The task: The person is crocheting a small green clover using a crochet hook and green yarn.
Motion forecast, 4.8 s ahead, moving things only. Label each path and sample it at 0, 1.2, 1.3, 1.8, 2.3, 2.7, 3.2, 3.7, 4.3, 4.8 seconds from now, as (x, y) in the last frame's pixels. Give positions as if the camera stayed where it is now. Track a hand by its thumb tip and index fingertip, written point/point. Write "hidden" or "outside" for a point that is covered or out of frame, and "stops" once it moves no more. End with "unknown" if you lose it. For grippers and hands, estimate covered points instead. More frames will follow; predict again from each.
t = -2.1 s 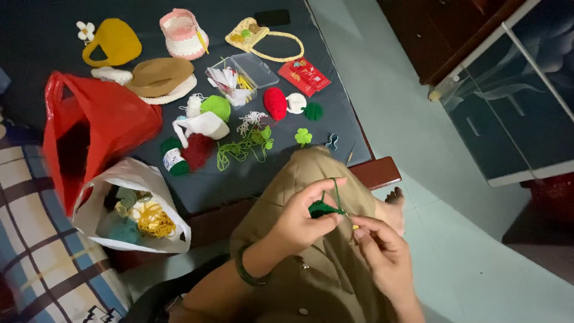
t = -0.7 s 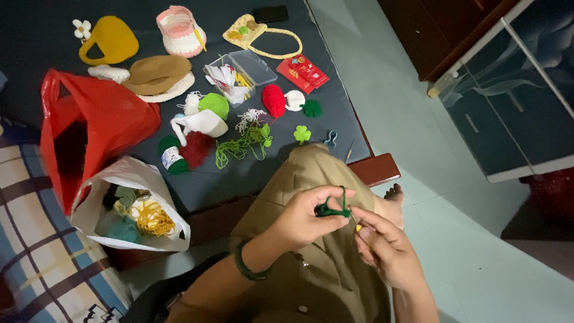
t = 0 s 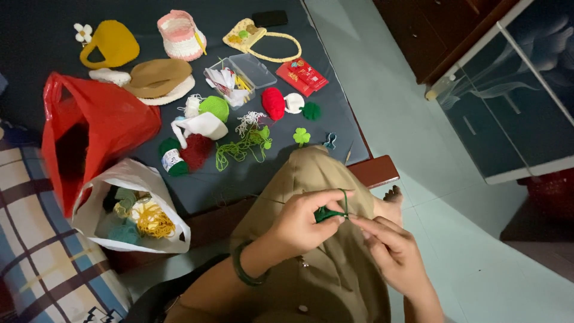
left hand: (338, 216)/(353, 194) (327, 215)/(355, 201) (329, 214)/(355, 201) (362, 202)/(352, 209) (336, 205)/(346, 183) (335, 201)/(350, 192) (336, 208)/(348, 187) (339, 207)/(346, 201) (342, 208)/(345, 184) (335, 212)/(344, 186)
right hand: (371, 237)/(352, 219) (365, 236)/(349, 215) (366, 237)/(348, 215) (355, 225)/(345, 220) (367, 232)/(352, 207) (365, 233)/(353, 206) (364, 235)/(351, 208) (367, 234)/(355, 210) (367, 230)/(353, 206) (369, 229)/(350, 211)

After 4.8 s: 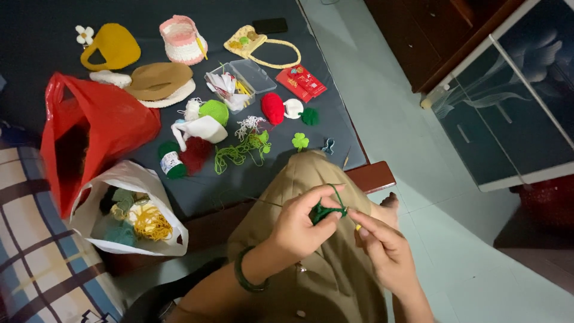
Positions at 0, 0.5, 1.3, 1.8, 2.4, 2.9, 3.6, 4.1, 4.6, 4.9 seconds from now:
left hand: (335, 214)/(343, 189) (335, 219)/(348, 197) (333, 218)/(349, 198) (329, 216)/(352, 199) (330, 206)/(342, 195) (334, 211)/(339, 187) (342, 215)/(339, 186) (333, 218)/(340, 188) (334, 219)/(345, 192) (348, 220)/(349, 189)
right hand: (367, 233)/(349, 214) (369, 236)/(350, 221) (367, 234)/(348, 218) (364, 238)/(346, 216) (357, 232)/(346, 211) (353, 230)/(345, 212) (357, 229)/(350, 215) (363, 236)/(350, 215) stops

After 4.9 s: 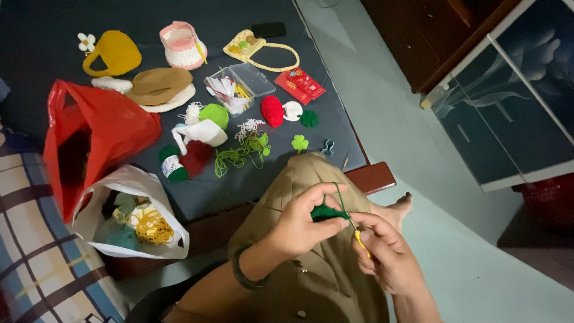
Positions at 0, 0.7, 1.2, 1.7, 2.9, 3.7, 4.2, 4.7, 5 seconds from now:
yellow-handled crochet hook: (358, 236) (355, 227) (359, 245) (363, 233) (363, 224) (359, 237) (364, 233) (359, 225) (362, 228)
left hand: (346, 220)/(346, 189) (333, 225)/(354, 201) (330, 229)/(357, 217) (344, 228)/(352, 212) (349, 217)/(355, 192) (332, 216)/(349, 209) (350, 223)/(353, 212) (348, 220)/(352, 205) (342, 220)/(345, 218)
right hand: (363, 233)/(349, 218) (372, 241)/(354, 228) (372, 246)/(352, 241) (368, 235)/(355, 216) (364, 230)/(373, 208) (363, 241)/(361, 220) (368, 236)/(358, 213) (362, 229)/(358, 219) (364, 235)/(371, 210)

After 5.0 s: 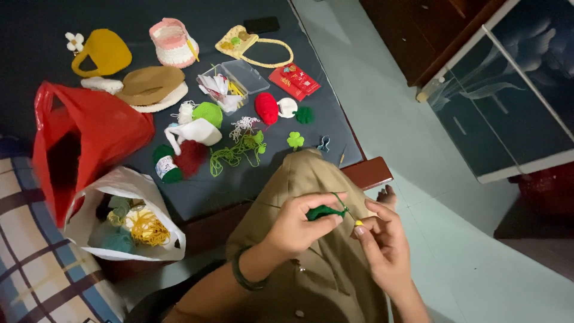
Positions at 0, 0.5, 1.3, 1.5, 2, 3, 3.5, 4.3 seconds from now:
dark green crochet piece: (324, 212) (319, 211) (326, 211) (324, 209) (337, 214) (332, 215) (328, 220) (329, 218)
yellow-handled crochet hook: (359, 223) (357, 233) (352, 224) (351, 221) (353, 221) (347, 220) (345, 221) (345, 226)
left hand: (338, 217)/(341, 215) (328, 219)/(335, 219) (337, 214)/(334, 212) (340, 214)/(336, 209) (328, 212)/(328, 202) (332, 210)/(340, 179) (322, 208)/(343, 184) (325, 209)/(341, 188)
right hand: (361, 231)/(367, 206) (358, 239)/(363, 212) (357, 227)/(346, 205) (355, 225)/(345, 202) (358, 224)/(351, 199) (352, 220)/(344, 196) (348, 224)/(340, 207) (349, 229)/(339, 210)

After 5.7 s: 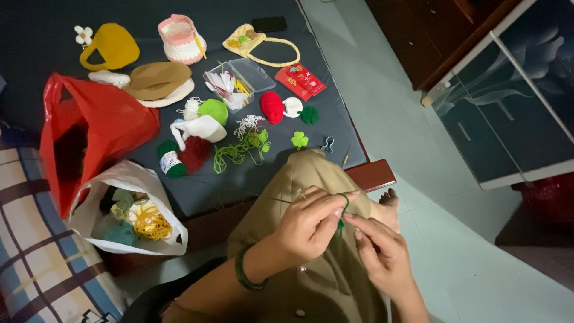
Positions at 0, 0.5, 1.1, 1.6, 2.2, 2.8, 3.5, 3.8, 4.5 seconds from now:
dark green crochet piece: (340, 223) (341, 220) (345, 207) (345, 211) (338, 212) (336, 224) (332, 215) (332, 210) (323, 205)
left hand: (336, 208)/(345, 209) (338, 208)/(350, 205) (337, 206)/(352, 185) (342, 210)/(355, 188) (341, 218)/(355, 185) (334, 210)/(348, 180) (343, 221)/(355, 187) (330, 214)/(357, 190) (330, 209)/(347, 188)
right hand: (360, 235)/(346, 218) (358, 233)/(346, 216) (353, 232)/(345, 216) (352, 232)/(348, 235) (351, 233)/(346, 225) (355, 229)/(349, 214) (356, 233)/(346, 211) (359, 232)/(350, 208) (358, 228)/(352, 205)

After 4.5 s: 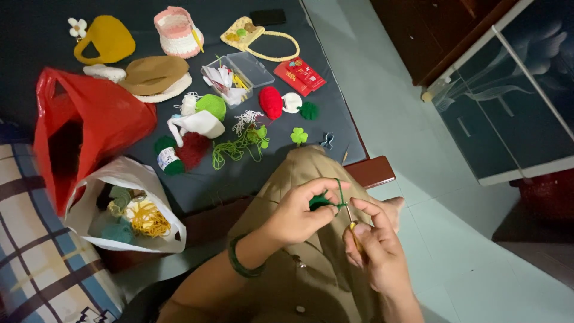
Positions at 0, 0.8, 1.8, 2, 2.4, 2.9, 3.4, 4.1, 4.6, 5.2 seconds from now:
dark green crochet piece: (323, 203) (329, 207) (316, 183) (321, 177) (331, 184) (342, 190) (337, 194) (334, 191) (335, 195) (336, 197)
yellow-handled crochet hook: (353, 227) (347, 228) (322, 210) hidden hidden hidden hidden hidden hidden hidden
thin golden crochet hook: (345, 156) (345, 156) (361, 142) (368, 150) (372, 180) (405, 235) (393, 240) (364, 211) (362, 209) hidden
left hand: (330, 207)/(347, 186) (345, 213)/(355, 196) (327, 189)/(329, 165) (331, 183)/(331, 162) (338, 187)/(338, 177) (341, 200)/(344, 190) (348, 201)/(347, 193) (345, 197)/(345, 191) (344, 200)/(345, 197) (342, 202)/(344, 197)
right hand: (358, 227)/(352, 202) (351, 225)/(349, 199) (357, 150)/(367, 151) (364, 155)/(372, 155) (371, 188)/(361, 185) (399, 233)/(406, 236) (382, 235)/(385, 234) (368, 226)/(364, 201) (367, 221)/(358, 199) (370, 221)/(359, 200)

